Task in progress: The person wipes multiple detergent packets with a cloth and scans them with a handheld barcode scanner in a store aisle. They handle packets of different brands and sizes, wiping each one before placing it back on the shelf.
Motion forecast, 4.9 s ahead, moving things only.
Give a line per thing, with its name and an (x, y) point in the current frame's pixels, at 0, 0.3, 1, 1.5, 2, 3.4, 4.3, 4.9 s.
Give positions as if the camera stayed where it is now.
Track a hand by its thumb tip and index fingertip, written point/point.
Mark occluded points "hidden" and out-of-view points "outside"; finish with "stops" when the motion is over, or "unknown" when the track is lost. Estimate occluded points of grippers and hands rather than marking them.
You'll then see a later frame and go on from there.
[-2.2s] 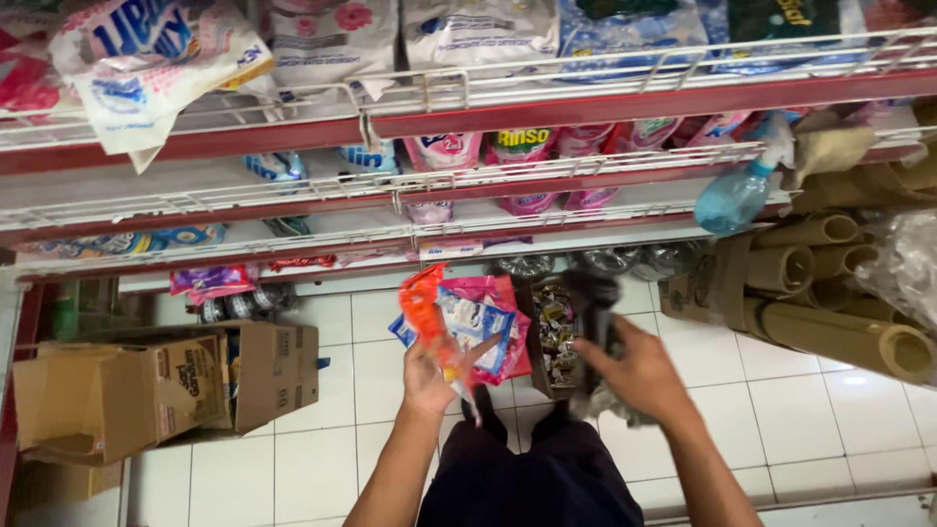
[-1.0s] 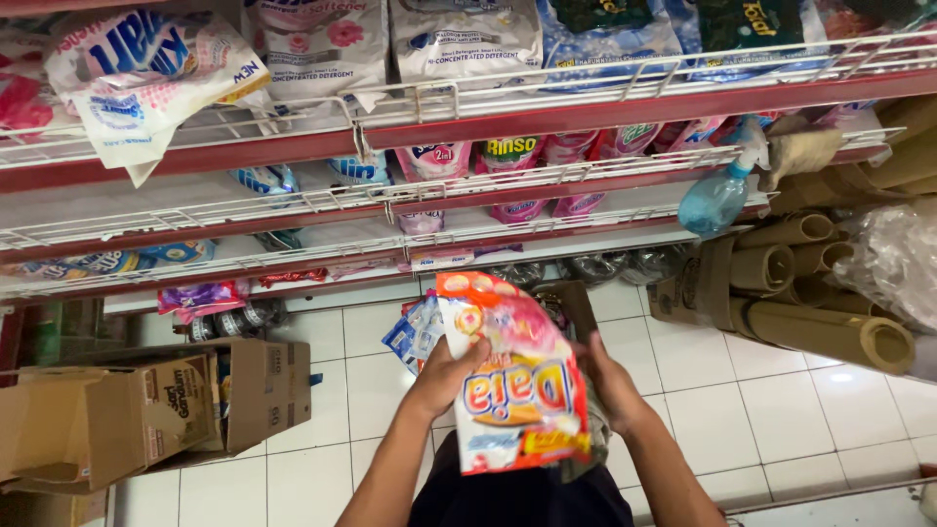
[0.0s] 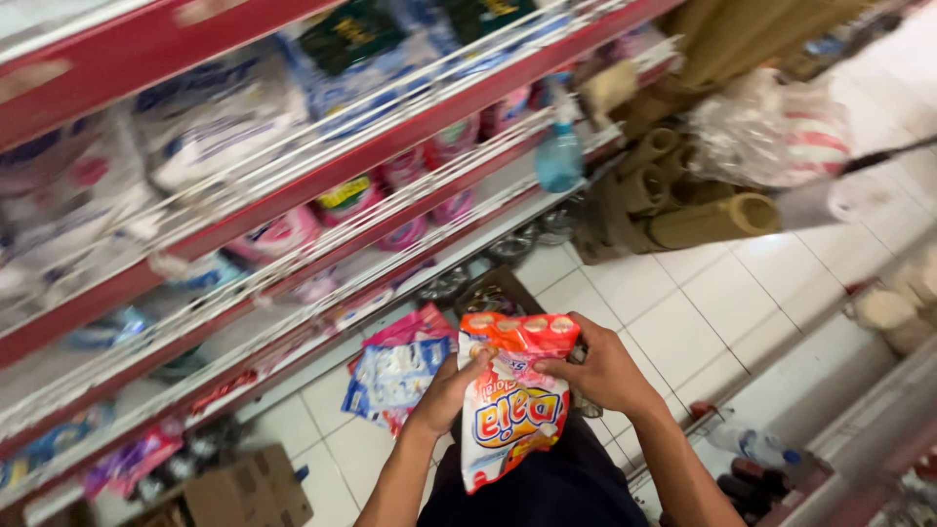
orange Daia detergent packet: (512, 392) (578, 358) (682, 279) (643, 224) (609, 199) (656, 234) (615, 216) (617, 207)
black handheld barcode scanner: hidden (505, 351) (627, 313) (651, 288) (646, 267) (662, 293) stops
green checked cloth: (586, 398) (649, 360) (765, 277) (695, 160) (655, 167) (717, 224) (708, 240) (642, 199)
left hand: (481, 356)/(496, 342) (513, 323)/(534, 327) (655, 274)/(659, 266) (636, 228)/(639, 223) (602, 216)/(602, 209) (625, 233)/(625, 228) (610, 234)/(602, 227) (604, 245)/(594, 229)
right hand: (535, 363)/(544, 328) (616, 353)/(625, 330) (729, 260)/(736, 238) (687, 211)/(710, 167) (665, 231)/(667, 192) (711, 215)/(688, 198) (702, 235)/(697, 207) (671, 231)/(659, 200)

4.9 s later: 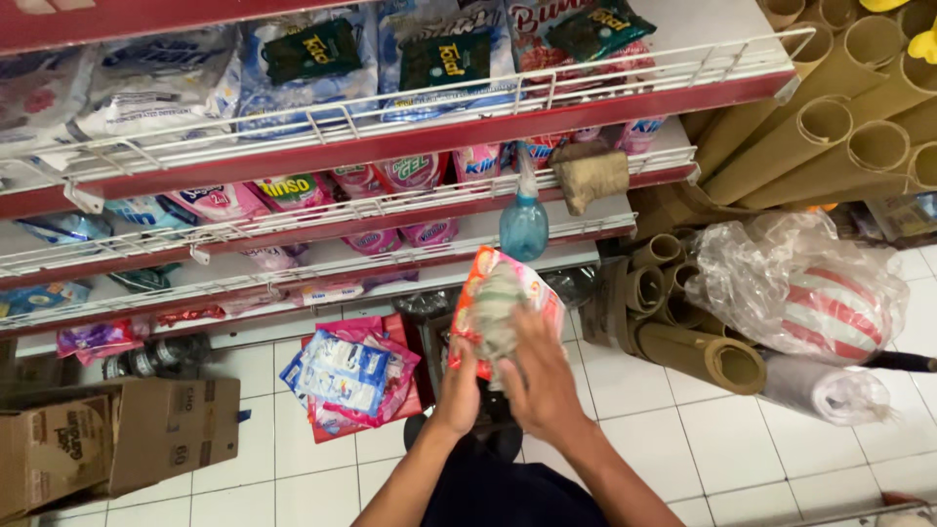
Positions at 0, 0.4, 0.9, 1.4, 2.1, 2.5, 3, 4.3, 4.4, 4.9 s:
orange Daia detergent packet: (505, 303) (479, 307) (491, 305) (450, 325) (482, 299) (553, 300) (876, 172) outside stops
black handheld barcode scanner: (493, 410) (487, 402) (479, 405) (471, 408) (380, 311) (461, 240) (692, 138) (900, 26) (896, 33) outside
green checked cloth: (498, 310) (513, 309) (476, 332) (555, 370) (617, 362) (657, 356) (878, 315) outside outside outside
left hand: (460, 335)/(480, 313) (438, 331)/(475, 307) (443, 341)/(474, 319) (470, 360)/(471, 332) (403, 337)/(422, 303) (516, 306)/(518, 280) (764, 180)/(747, 172) outside outside outside
right hand: (510, 357)/(514, 320) (515, 360)/(527, 320) (505, 367)/(503, 332) (551, 299)/(534, 290) (552, 301)/(562, 245) (623, 314)/(630, 273) (818, 243)/(830, 184) outside outside outside

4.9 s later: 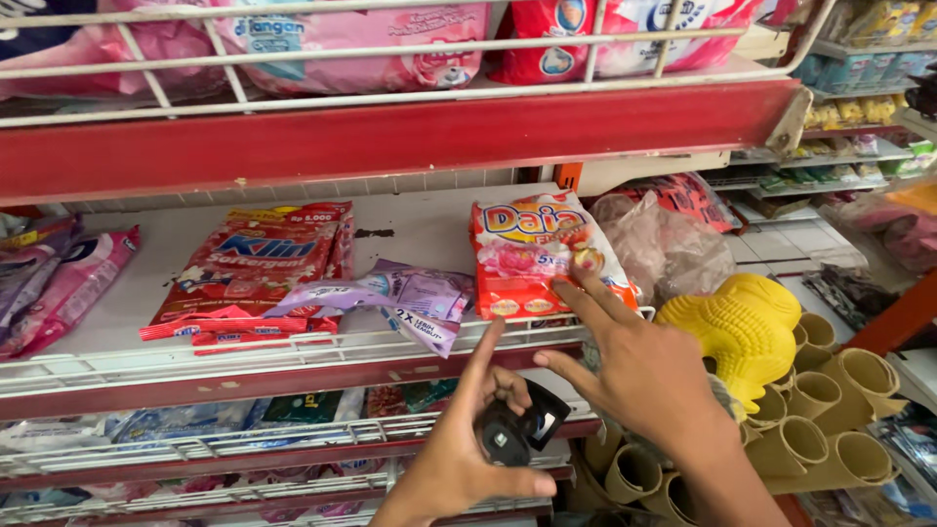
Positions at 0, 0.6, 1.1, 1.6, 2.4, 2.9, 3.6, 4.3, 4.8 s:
black handheld barcode scanner: (515, 426) (495, 427) outside outside hidden hidden outside outside outside
green checked cloth: (644, 392) (574, 373) outside outside outside outside outside outside outside
left hand: (551, 496)/(495, 327) (518, 492)/(521, 411) outside outside outside outside outside outside outside
right hand: (541, 360)/(560, 274) (556, 351)/(578, 300) outside outside outside outside outside outside outside

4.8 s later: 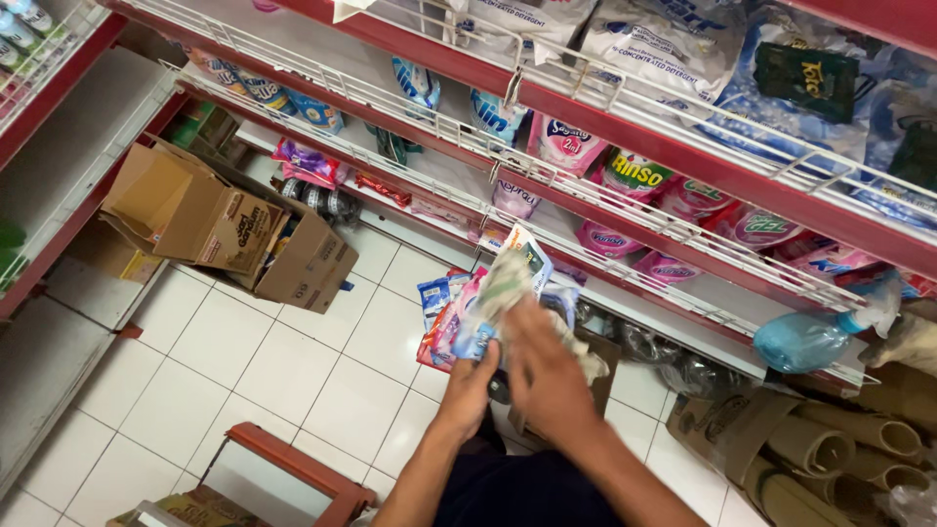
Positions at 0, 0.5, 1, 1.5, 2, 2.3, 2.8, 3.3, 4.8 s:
black handheld barcode scanner: (499, 386) (492, 394) (495, 401) (469, 401) (477, 405) (478, 388) (473, 400) (491, 399) (495, 398)
green checked cloth: (512, 296) (491, 302) (532, 319) (568, 401) (583, 388) (543, 306) (578, 323) (573, 313) (521, 363)
blue-white detergent packet with green sachet: (515, 300) (504, 303) (494, 333) (503, 346) (506, 342) (480, 318) (492, 331) (535, 285) (489, 328)
left hand: (495, 348)/(501, 327) (479, 346)/(492, 329) (479, 356)/(491, 341) (458, 344)/(484, 325) (486, 375)/(492, 344) (478, 352)/(483, 327) (482, 364)/(487, 335) (495, 360)/(493, 340) (477, 345)/(497, 349)
right hand: (518, 352)/(511, 313) (510, 357)/(502, 323) (539, 344)/(545, 302) (562, 326)/(551, 302) (554, 333)/(561, 315) (546, 354)/(540, 318) (596, 301)/(605, 281) (556, 342)/(572, 319) (538, 400)/(519, 345)

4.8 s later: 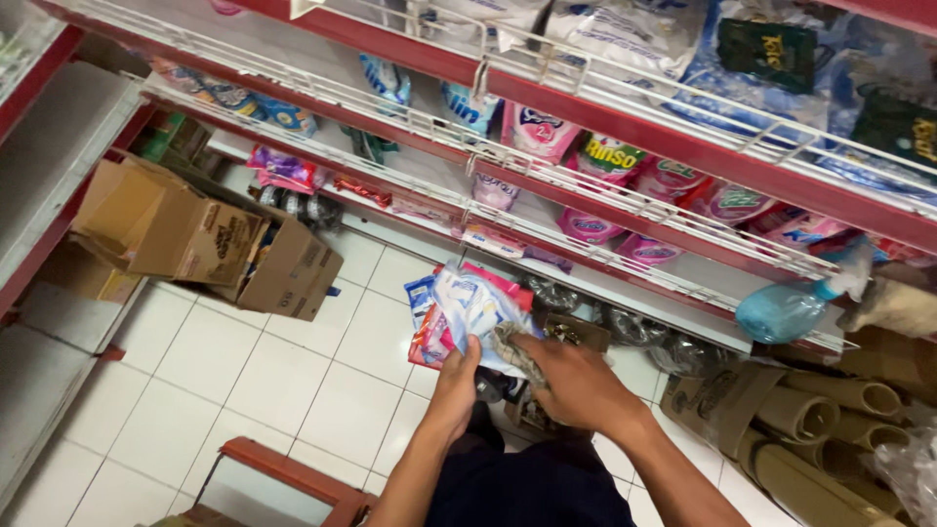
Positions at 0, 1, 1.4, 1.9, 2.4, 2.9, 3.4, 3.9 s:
black handheld barcode scanner: (493, 388) (522, 385) (649, 341) (797, 269) (845, 288) (875, 262) (898, 249) (892, 271)
green checked cloth: (517, 351) (669, 402) (768, 409) (826, 358) (918, 309) outside outside outside
blue-white detergent packet with green sachet: (483, 318) (580, 308) (746, 268) (887, 240) outside outside outside outside
left hand: (473, 336)/(493, 339) (541, 341)/(520, 292) (697, 313)/(686, 242) (849, 239)/(828, 172) (891, 266)/(893, 205) (896, 240)/(877, 169) (930, 233)/(913, 158) outside/(910, 156)
right hand: (536, 387)/(513, 334) (643, 388)/(654, 338) (789, 367)/(805, 338) outside/(923, 300) outside outside outside (926, 259)/outside

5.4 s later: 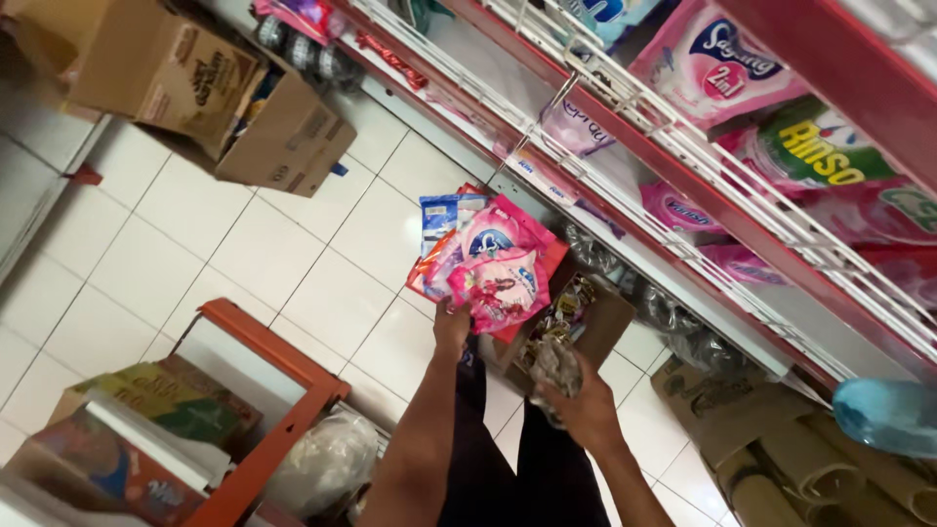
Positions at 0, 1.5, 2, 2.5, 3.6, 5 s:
black handheld barcode scanner: (468, 351) (484, 364) (479, 261) (489, 268) (564, 343) hidden
green checked cloth: (555, 373) (573, 360) (578, 392) (588, 404) hidden outside
small pink detergent packet: (502, 288) (507, 323) (551, 340) (546, 347) (583, 397) outside
left hand: (471, 296)/(456, 295) (504, 367)/(501, 363) (494, 305)/(501, 299) (491, 316)/(499, 307) (520, 365)/(511, 366) outside
right hand: (540, 384)/(568, 350) (521, 360)/(510, 329) (542, 362)/(559, 349) (549, 368)/(553, 358) (580, 426)/(595, 420) outside

